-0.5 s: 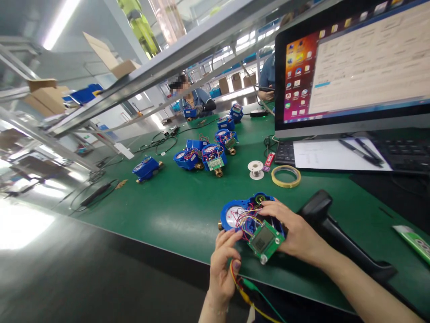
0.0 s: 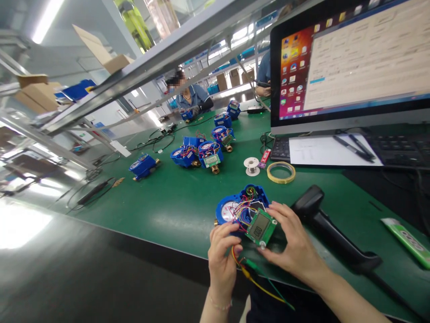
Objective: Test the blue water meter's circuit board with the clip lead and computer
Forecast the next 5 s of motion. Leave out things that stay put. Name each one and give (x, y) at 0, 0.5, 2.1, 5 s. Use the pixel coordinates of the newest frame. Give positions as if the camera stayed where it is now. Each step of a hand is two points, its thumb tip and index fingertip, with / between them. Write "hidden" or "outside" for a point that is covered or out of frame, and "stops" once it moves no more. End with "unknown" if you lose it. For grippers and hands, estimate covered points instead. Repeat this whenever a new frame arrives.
blue water meter: (242, 211) (243, 211) (243, 211) (251, 213)
green circuit board with LCD: (261, 228) (271, 224) (281, 215) (273, 207)
test lead with yellow and green clips: (247, 267) (267, 265) (275, 278) hidden
left hand: (238, 245)/(241, 244) (261, 243)/(263, 249) (260, 256)/(267, 255) (272, 230)/(261, 186)
right hand: (263, 241)/(267, 211) (274, 241)/(272, 205) (292, 238)/(275, 199) unknown

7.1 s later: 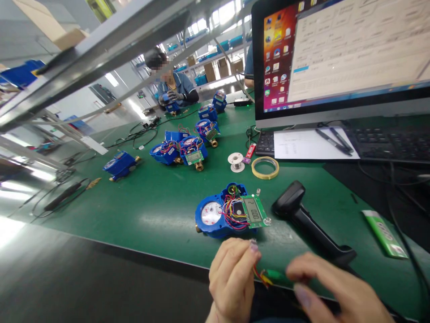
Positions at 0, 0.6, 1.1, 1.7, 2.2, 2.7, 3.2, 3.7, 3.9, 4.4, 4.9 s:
green circuit board with LCD: (255, 210) (252, 220) (229, 242) (203, 242) (201, 231) stops
test lead with yellow and green clips: (266, 275) (261, 268) (220, 263) (223, 280) (219, 271) (217, 268) (218, 279) (218, 279) (219, 277) stops
left hand: (250, 255)/(260, 253) (245, 250)/(250, 254) (227, 247)/(225, 249) (215, 266)/(222, 269) (209, 263)/(217, 264) (207, 261)/(214, 262) (206, 271)/(211, 264) (212, 267)/(209, 253) (207, 261)/(207, 256) (210, 249)/(212, 243) (211, 250)/(211, 240)
right hand: (287, 278)/(284, 277) (258, 215)/(269, 239) (228, 250)/(232, 276) (223, 237)/(219, 242) (216, 237)/(218, 239) (216, 237)/(217, 238) (214, 236)/(217, 238) (212, 236)/(213, 236) (210, 237)/(210, 235) (208, 240)/(206, 235) (210, 238)/(210, 238)

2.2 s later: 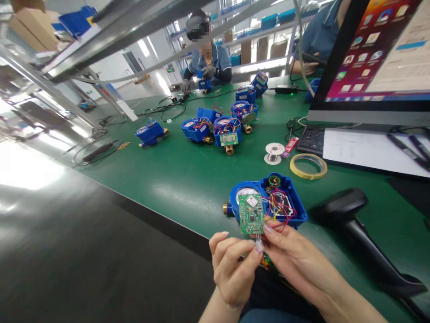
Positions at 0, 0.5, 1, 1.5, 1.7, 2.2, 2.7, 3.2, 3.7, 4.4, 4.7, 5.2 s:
test lead with yellow and green clips: (265, 260) (260, 256) (264, 267) (266, 268) (263, 266) (263, 261) (262, 263) (266, 268) (265, 282) (266, 277) (267, 274) (271, 280)
left hand: (251, 248)/(263, 253) (247, 246)/(257, 249) (249, 255)/(255, 250) (253, 253)/(257, 239) (249, 246)/(248, 241) (253, 235)/(250, 229) (253, 237)/(250, 226) (251, 234)/(249, 229) (250, 231)/(247, 231) (248, 229)/(247, 233) (250, 229)/(250, 241) (253, 228)/(249, 240)
right hand: (264, 225)/(263, 228) (264, 225)/(262, 226) (264, 224)/(260, 226) (263, 223)/(260, 223) (259, 224)/(255, 221) (258, 226)/(251, 220) (262, 225)/(254, 224) (258, 226)/(253, 228) (257, 226)/(253, 219) (257, 227)/(251, 222) (256, 230)/(256, 232) (256, 228)/(252, 220)

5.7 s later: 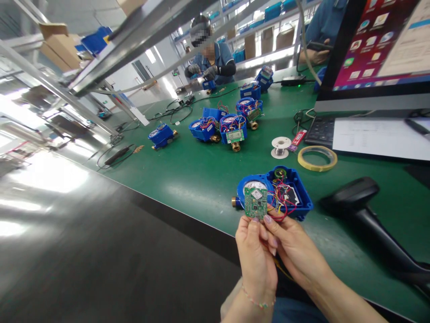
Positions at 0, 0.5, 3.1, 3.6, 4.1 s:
right hand: (262, 216)/(260, 216) (266, 217)/(261, 212) outside outside outside

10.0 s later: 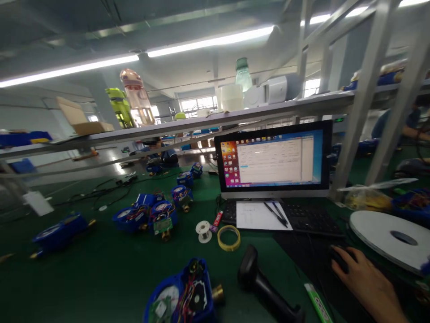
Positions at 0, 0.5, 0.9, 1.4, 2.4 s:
right hand: (339, 257)/(335, 246) outside outside/(152, 318) outside/(155, 316) outside/(159, 310)

